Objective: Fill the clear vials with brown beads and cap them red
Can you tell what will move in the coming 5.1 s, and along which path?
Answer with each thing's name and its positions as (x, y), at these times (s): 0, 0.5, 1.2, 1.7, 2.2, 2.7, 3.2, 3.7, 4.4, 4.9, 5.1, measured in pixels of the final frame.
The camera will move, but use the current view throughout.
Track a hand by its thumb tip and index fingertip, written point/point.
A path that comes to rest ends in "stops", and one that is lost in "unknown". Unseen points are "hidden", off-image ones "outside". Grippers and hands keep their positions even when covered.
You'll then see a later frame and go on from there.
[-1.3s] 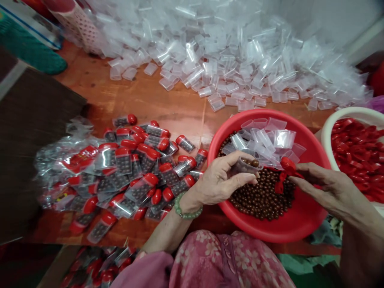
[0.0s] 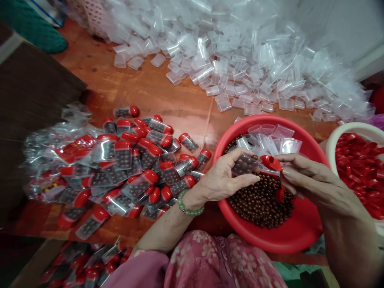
clear vial with brown beads: (245, 165) (243, 162) (248, 164) (247, 161) (246, 164) (245, 164) (243, 160) (240, 156) (233, 152) (244, 156) (244, 156)
red vial cap: (271, 163) (264, 169) (261, 175) (292, 161) (279, 162) (270, 182) (265, 165) (250, 145) (256, 157) (265, 144) (257, 146)
left hand: (264, 179)/(258, 162) (263, 172)/(255, 160) (260, 172)/(258, 165) (249, 160)/(260, 153) (247, 155)/(261, 161) (252, 155)/(263, 165) (269, 176)/(258, 152) (260, 165)/(254, 153) (252, 156)/(245, 146) (259, 162)/(263, 151) (258, 162)/(264, 152)
right hand: (280, 173)/(267, 162) (271, 169)/(274, 167) (253, 180)/(252, 165) (271, 160)/(269, 144) (255, 170)/(257, 164) (263, 155)/(264, 149) (266, 134)/(279, 132) (255, 149)/(239, 144) (257, 166)/(250, 152) (266, 150)/(268, 137) (259, 154)/(263, 140)

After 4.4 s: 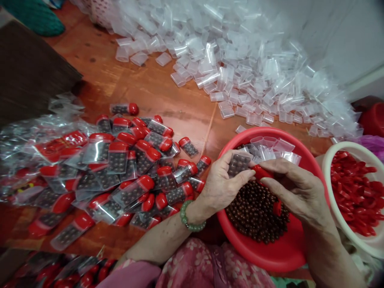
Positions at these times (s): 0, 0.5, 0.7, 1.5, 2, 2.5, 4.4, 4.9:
clear vial with brown beads: (239, 165) (250, 170) (250, 170) (253, 177) (248, 171) (253, 177) (148, 154) (111, 149)
red vial cap: (262, 172) (273, 160) (265, 162) (265, 173) (257, 165) (261, 172) (144, 147) hidden
left hand: (259, 172)/(252, 160) (266, 178)/(269, 166) (265, 178)/(270, 168) (262, 183)/(261, 186) (268, 177)/(262, 180) (278, 188)/(267, 188) (153, 159)/(151, 126) (144, 159)/(153, 136)
right hand: (262, 181)/(258, 167) (273, 167)/(277, 154) (266, 170)/(272, 157) (267, 180)/(265, 168) (242, 187)/(258, 154) (244, 187)/(259, 162) (265, 166)/(265, 155) (270, 168)/(271, 165)

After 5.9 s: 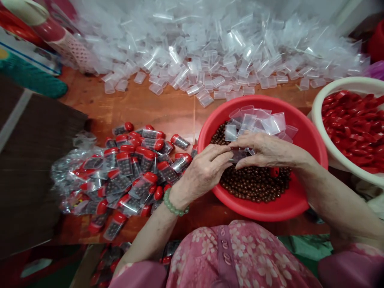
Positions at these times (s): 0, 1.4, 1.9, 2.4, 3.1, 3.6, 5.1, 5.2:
clear vial with brown beads: (241, 154) (242, 186) (243, 182) (244, 175) (234, 156) (230, 151) stops
left hand: (229, 163)/(234, 156) (235, 189)/(237, 180) (243, 185)/(247, 187) (244, 180)/(248, 175) (240, 164)/(240, 153) (237, 160)/(239, 146) (240, 159)/(238, 154) (240, 159)/(238, 154)
right hand: (234, 167)/(227, 157) (232, 173)/(234, 184) unknown

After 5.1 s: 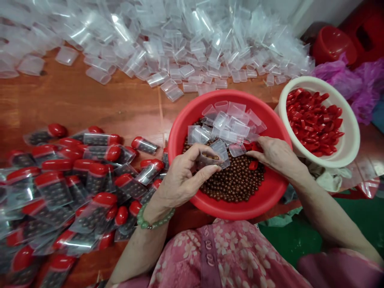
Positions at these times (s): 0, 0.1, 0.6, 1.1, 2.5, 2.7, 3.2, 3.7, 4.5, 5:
clear vial with brown beads: (208, 160) (209, 160) (211, 161) (224, 165) (214, 157) (213, 159) (215, 159) (214, 159) (204, 167) hidden
red vial cap: (252, 146) (251, 145) (268, 133) (235, 143) (222, 147) (219, 148) (221, 152) (219, 151) (207, 157) hidden
left hand: (220, 165)/(218, 158) (221, 165)/(218, 158) (221, 165)/(220, 160) (233, 173)/(232, 170) (224, 161)/(224, 156) (222, 161)/(221, 159) (223, 161)/(217, 168) (225, 161)/(224, 163) (209, 171)/(210, 156) (125, 193)/(135, 174)
right hand: (249, 152)/(256, 148) (251, 151)/(255, 146) (262, 144)/(263, 129) (228, 152)/(222, 135) (224, 154)/(220, 142) (224, 154)/(217, 146) (216, 170)/(213, 142) (212, 177)/(211, 139) (209, 189)/(202, 144) (248, 157)/(248, 158)

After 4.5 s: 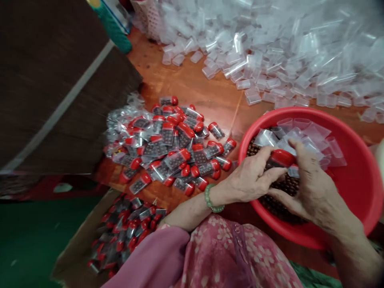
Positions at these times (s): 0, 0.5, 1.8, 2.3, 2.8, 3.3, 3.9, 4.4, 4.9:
clear vial with brown beads: hidden (300, 171) (267, 174) (261, 174) (274, 180) (273, 176) (288, 189) (281, 182) (270, 177)
left hand: (282, 169)/(284, 158) (220, 152)/(227, 144) (219, 185)/(225, 182) (222, 179)/(226, 175) (274, 182)/(271, 177) (273, 176)/(268, 174) (282, 190)/(283, 190) (266, 168)/(288, 161) (268, 165)/(286, 152)
right hand: (268, 185)/(292, 143) (312, 179)/(309, 181) (268, 180)/(263, 172) (270, 178)/(265, 181) (275, 185)/(271, 184) (286, 185)/(281, 184) (280, 202)/(277, 196) (286, 189)/(283, 192) (264, 187)/(260, 174)

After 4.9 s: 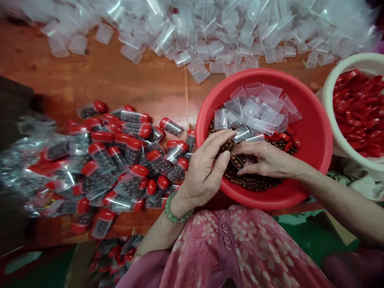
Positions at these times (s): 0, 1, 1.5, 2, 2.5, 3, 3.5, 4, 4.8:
clear vial with brown beads: (238, 161) (254, 154) (258, 159) (251, 149) (248, 147) (249, 145) (259, 158) (248, 157) (246, 155)
red vial cap: hidden hidden hidden hidden (281, 154) (279, 151) (281, 145) (259, 153) (253, 149)
left hand: (227, 155)/(239, 133) (261, 163)/(263, 151) (265, 167)/(268, 159) (268, 163)/(261, 144) (265, 151)/(253, 140) (266, 151)/(254, 139) (271, 165)/(268, 157) (260, 162)/(258, 163) (262, 152)/(257, 157)
right hand: (235, 173)/(229, 160) (260, 171)/(266, 144) (263, 172)/(264, 161) (288, 165)/(289, 157) (304, 141)/(296, 144) (282, 154)/(280, 154) (281, 152)/(274, 127) (264, 160)/(255, 151) (262, 164)/(253, 145)

